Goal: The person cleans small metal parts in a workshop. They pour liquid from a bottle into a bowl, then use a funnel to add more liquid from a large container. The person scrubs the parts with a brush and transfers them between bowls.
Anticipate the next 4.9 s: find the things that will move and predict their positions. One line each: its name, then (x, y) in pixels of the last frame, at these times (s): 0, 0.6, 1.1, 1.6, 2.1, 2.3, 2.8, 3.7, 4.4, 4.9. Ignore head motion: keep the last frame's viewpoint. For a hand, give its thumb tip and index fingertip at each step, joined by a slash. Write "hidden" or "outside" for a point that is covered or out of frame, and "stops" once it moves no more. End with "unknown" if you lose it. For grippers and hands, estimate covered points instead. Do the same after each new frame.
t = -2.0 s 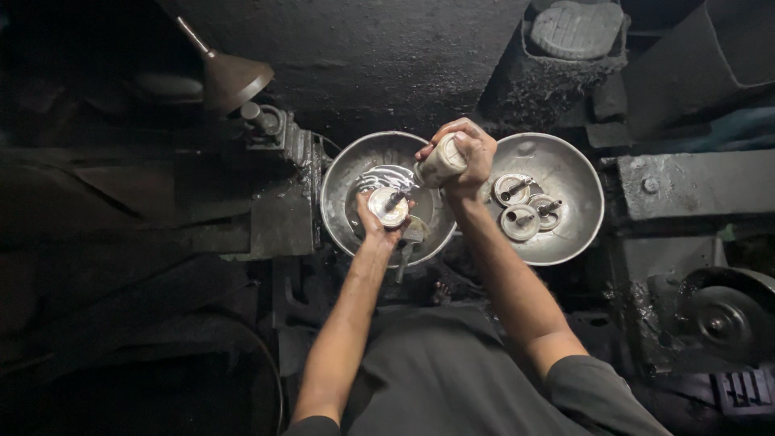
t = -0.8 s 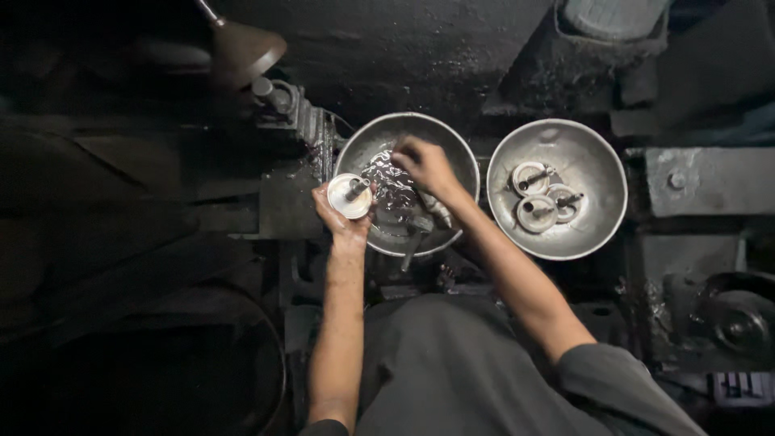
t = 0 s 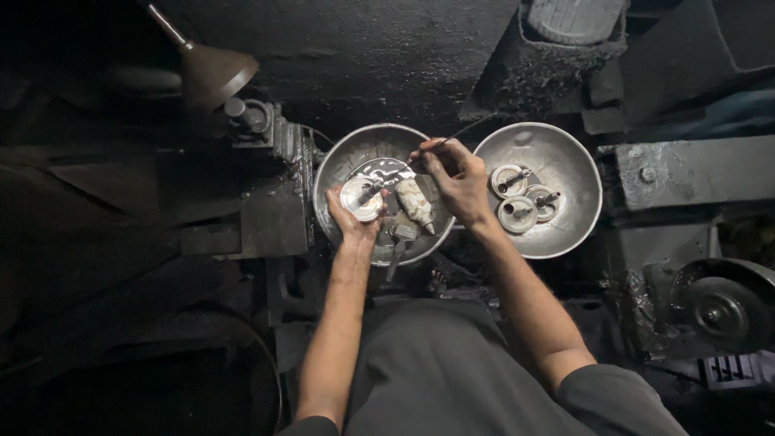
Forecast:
round metal part with stem: (363, 197) (364, 192) (362, 197) (362, 197) (365, 187) (364, 187) (367, 183) (368, 175) (357, 176) (357, 180)
thin metal wire: (446, 140) (412, 154) (424, 149) (424, 145) (418, 136) (404, 141) (438, 118) (401, 132) (405, 116) (424, 110)
left hand: (327, 189)/(364, 178) (325, 191)/(353, 180) (329, 189)/(363, 179) (324, 203)/(337, 193) (326, 197)/(341, 185) (325, 188)/(340, 179) (325, 184)/(339, 174) (327, 174)/(342, 164) (317, 176)/(332, 165) (316, 178)/(331, 168)
right hand: (425, 158)/(423, 147) (392, 175)/(390, 162) (415, 159)/(412, 152) (413, 151)/(416, 153) (415, 136)/(415, 131) (414, 132)/(410, 117) (426, 125)/(421, 115) (417, 119)/(411, 111) (404, 116)/(398, 115) (409, 117)/(405, 111)

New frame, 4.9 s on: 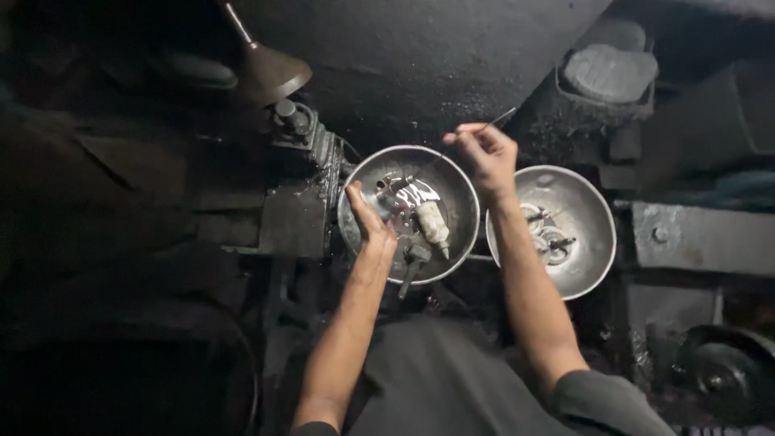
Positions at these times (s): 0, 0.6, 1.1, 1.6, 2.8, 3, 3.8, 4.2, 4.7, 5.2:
round metal part with stem: (383, 194) (383, 195) (381, 198) (387, 200) (381, 215) (383, 216) (384, 227) (360, 232) (376, 230) (402, 214)
thin metal wire: (465, 137) (464, 144) (461, 144) (441, 163) (432, 186) (429, 182) (437, 192) (452, 173) hidden hidden
left hand: (346, 185)/(359, 178) (348, 190)/(360, 180) (346, 194)/(357, 185) (350, 197)/(361, 188) (354, 198)/(386, 194) (352, 202)/(385, 196) (354, 215)/(385, 210) (331, 221)/(358, 214) (350, 215)/(379, 207) (351, 191)/(400, 168)
right hand: (450, 141)/(446, 135) (454, 142)/(453, 134) (444, 145)/(445, 150) (435, 161)/(440, 161) (428, 188)/(429, 181) (426, 190)/(424, 177) (438, 186)/(447, 191) (449, 171)/(449, 171) (406, 203)/(392, 190) (487, 165)/(439, 167)

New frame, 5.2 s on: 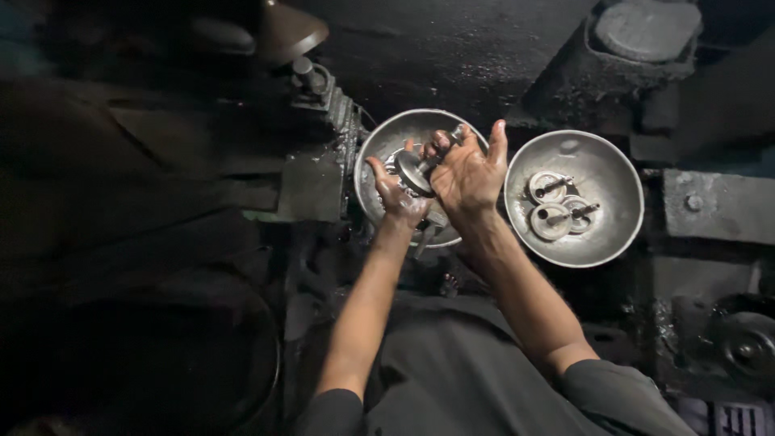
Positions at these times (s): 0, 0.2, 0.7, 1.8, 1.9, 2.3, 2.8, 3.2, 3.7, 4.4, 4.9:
round metal part with stem: (417, 172) (420, 171) (399, 185) (423, 183) (420, 185) stops
plastic squeeze bottle: (446, 188) (445, 187) (442, 185) (460, 165) (470, 170) (499, 138) (492, 147) (485, 151) (433, 167) (496, 136) (496, 138)
left hand: (367, 156)/(417, 134) (380, 159)/(422, 148) (385, 162)/(396, 166) (416, 165)/(418, 160) (415, 162)/(420, 156) (397, 152)/(430, 154) (405, 161)/(424, 163) (407, 167)/(426, 163) (415, 158)/(429, 164) (408, 163)/(433, 159) (401, 162)/(426, 162)
right hand: (505, 121)/(455, 124) (499, 127)/(454, 128) (440, 201)/(456, 163) (477, 149)/(452, 153) (478, 149)/(454, 151) (530, 120)/(508, 114) (526, 128)/(507, 120) (512, 127)/(486, 131) (446, 142)/(430, 145) (519, 120)/(495, 118) (515, 122)/(489, 123)

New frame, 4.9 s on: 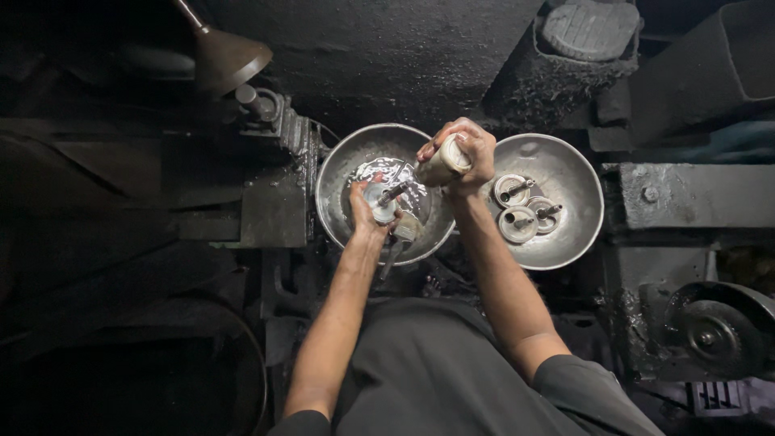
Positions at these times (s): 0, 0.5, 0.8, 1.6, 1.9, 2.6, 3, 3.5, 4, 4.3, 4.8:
round metal part with stem: (381, 201) (374, 198) (346, 199) (350, 209) (366, 207) (369, 209) (365, 208) (365, 208) (370, 209) (371, 201) (369, 198)
plastic squeeze bottle: (444, 163) (438, 155) (400, 200) stops
thin metal wire: hidden hidden hidden (415, 140) (437, 145) (414, 175) (391, 180) (393, 174) (396, 167) (397, 164) (404, 158)
left hand: (362, 179)/(388, 176) (352, 180)/(375, 175) (324, 182)/(345, 170) (327, 191)/(348, 177) (345, 188)/(366, 175) (347, 190)/(370, 178) (338, 191)/(360, 178) (335, 190)/(358, 181) (348, 187)/(361, 180) (349, 186)/(365, 180) (346, 179)/(362, 175)
right hand: (465, 141)/(440, 142) (450, 135)/(432, 138) (393, 169)/(395, 161) (419, 138)/(427, 123) (437, 144)/(446, 122) (411, 181)/(406, 162) (410, 167)/(405, 155) (403, 151)/(402, 151) (415, 145)/(423, 153) (411, 148)/(412, 145) (416, 141)/(410, 134)

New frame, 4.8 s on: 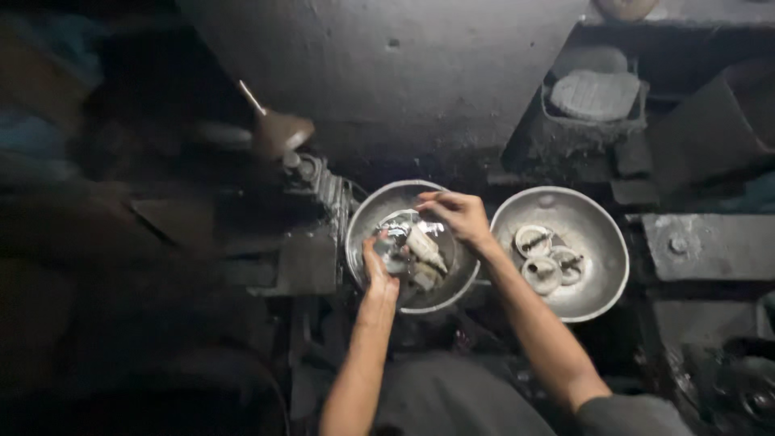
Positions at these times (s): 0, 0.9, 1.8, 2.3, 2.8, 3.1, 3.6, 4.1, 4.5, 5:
round metal part with stem: (392, 253) (398, 241) (396, 239) (388, 238) (388, 238) (386, 241) (386, 242) (391, 241) (395, 239) (389, 244)
thin metal wire: (423, 216) (424, 201) (431, 195) (431, 187) (411, 202) (419, 191) (416, 201) (425, 199) (426, 201) (432, 198)
left hand: (372, 235)/(386, 232) (375, 227)/(391, 221) (371, 219)/(387, 212) (368, 220)/(381, 215) (361, 221)/(376, 217) (357, 219)/(372, 215) (359, 221)/(374, 216) (367, 223)/(381, 217) (374, 224)/(385, 217) (363, 226)/(375, 220)
right hand: (433, 201)/(427, 195) (439, 195)/(429, 190) (443, 185)/(438, 180) (437, 177)/(432, 173) (430, 171)/(426, 174) (422, 175)/(419, 176) (432, 175)/(439, 187) (432, 187)/(444, 195) (435, 187)/(449, 195) (436, 193)/(432, 189)

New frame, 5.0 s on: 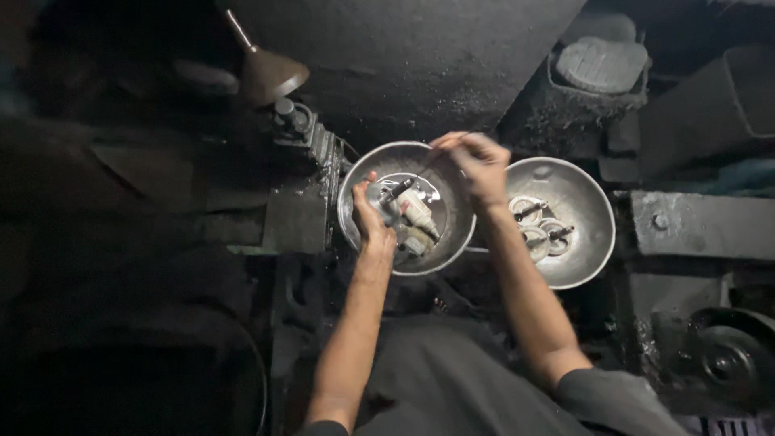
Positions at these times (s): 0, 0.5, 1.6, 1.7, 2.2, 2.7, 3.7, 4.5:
round metal part with stem: (385, 202) (382, 207) (354, 220) (350, 218) (378, 210) (386, 198) (376, 218) (392, 221)
plastic squeeze bottle: (417, 212) (417, 212) (417, 212) (417, 212) hidden hidden (460, 160) (466, 181)
thin metal wire: (440, 155) (444, 154) (456, 151) (424, 168) hidden hidden hidden hidden
left hand: (360, 182)/(372, 176) (358, 186)/(371, 178) (327, 202)/(341, 192) (324, 204)/(338, 193) (348, 198)/(373, 181) (331, 196)/(371, 175) (361, 200)/(371, 201) (378, 206)/(403, 196)
right hand: (444, 150)/(440, 145) (441, 148)/(431, 139) (455, 148)/(446, 143) (430, 167)/(419, 160) (419, 169)/(402, 165) (455, 151)/(420, 155) (489, 149)/(462, 143) (495, 158)/(471, 155)

